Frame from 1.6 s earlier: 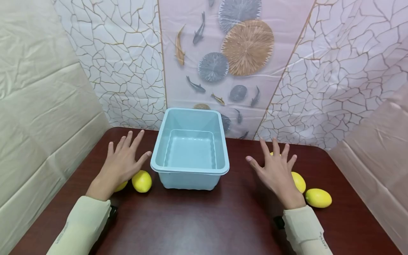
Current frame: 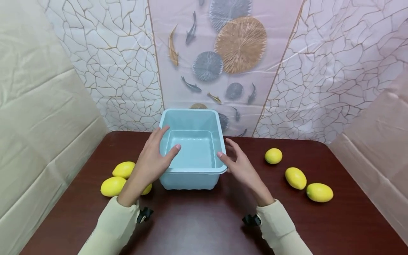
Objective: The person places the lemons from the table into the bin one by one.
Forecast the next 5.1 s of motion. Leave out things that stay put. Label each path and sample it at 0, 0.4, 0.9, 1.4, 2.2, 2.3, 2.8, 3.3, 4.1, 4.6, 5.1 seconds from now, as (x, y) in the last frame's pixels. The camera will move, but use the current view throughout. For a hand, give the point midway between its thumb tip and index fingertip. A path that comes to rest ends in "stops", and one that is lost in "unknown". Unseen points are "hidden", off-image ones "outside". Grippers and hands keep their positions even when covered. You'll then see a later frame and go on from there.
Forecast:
light blue plastic bin: (191, 149) (190, 149) (190, 149) (192, 149) (199, 153) (199, 153) (202, 154) (208, 158) (211, 163) (212, 162) (210, 158)
left hand: (178, 136) (172, 137) (163, 137) (163, 136) (172, 135) (172, 135) (176, 134) (182, 135) (192, 134) (182, 121) (183, 133)
right hand: (226, 145) (225, 146) (224, 147) (225, 150) (226, 161) (227, 161) (230, 162) (259, 128) (254, 132) (255, 139) (258, 143)

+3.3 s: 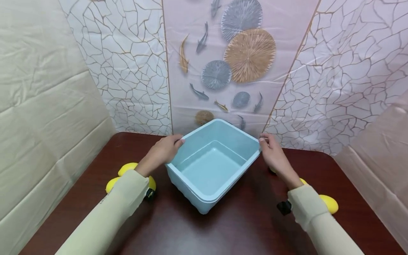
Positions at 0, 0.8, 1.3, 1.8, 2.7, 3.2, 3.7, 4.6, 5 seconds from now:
light blue plastic bin: (212, 163) (216, 167) (217, 166) (215, 162) (217, 161) (218, 162) (219, 160) (223, 156) (224, 156)
left hand: (188, 139) (198, 138) (189, 125) (190, 137) (191, 140) (191, 140) (194, 139) (198, 137) (198, 137)
right hand: (264, 136) (259, 139) (259, 146) (263, 150) (265, 158) (262, 154) (263, 151) (266, 142) (267, 141)

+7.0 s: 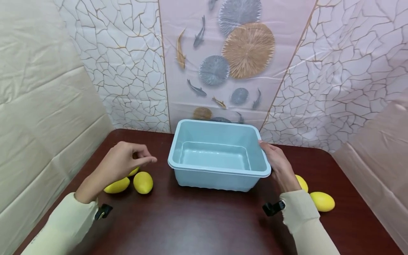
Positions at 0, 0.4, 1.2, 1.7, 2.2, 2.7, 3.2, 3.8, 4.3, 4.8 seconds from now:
yellow lemon: (143, 183) (143, 183) (149, 181) (152, 182) (151, 181) (154, 179) (155, 180) (151, 174) (150, 165) (147, 153)
left hand: (158, 161) (159, 176) (154, 183) (157, 185) (160, 182) (164, 180) (164, 182) (164, 174) (164, 164) (159, 151)

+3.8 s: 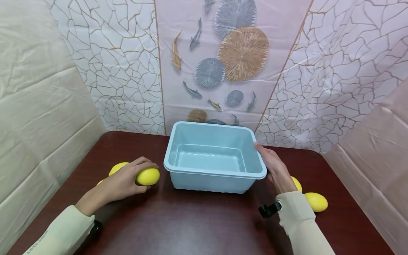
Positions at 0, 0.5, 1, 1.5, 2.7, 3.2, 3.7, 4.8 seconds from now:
yellow lemon: (148, 176) (147, 167) (144, 156) (149, 152) (165, 142) (174, 140) (182, 144) (189, 153)
left hand: (159, 177) (160, 166) (154, 154) (158, 150) (172, 142) (180, 140) (189, 146) (197, 155)

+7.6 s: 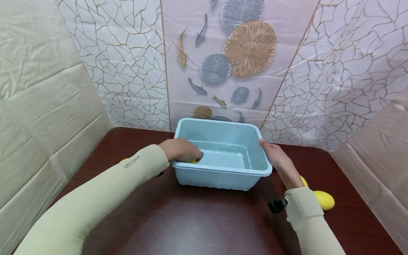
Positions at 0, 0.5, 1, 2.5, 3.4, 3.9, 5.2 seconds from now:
left hand: (198, 160) (200, 162) (204, 158) (183, 129) (181, 131) stops
right hand: (263, 143) (263, 143) (264, 143) (265, 143) (265, 144) (265, 143) (275, 149)

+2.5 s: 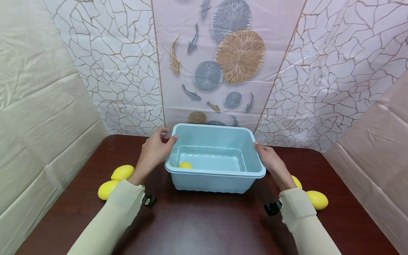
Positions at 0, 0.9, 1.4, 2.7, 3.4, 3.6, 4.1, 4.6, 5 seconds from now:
right hand: (258, 145) (258, 146) (258, 146) (268, 151) (270, 156) (268, 158) (268, 159) (265, 158) (264, 154)

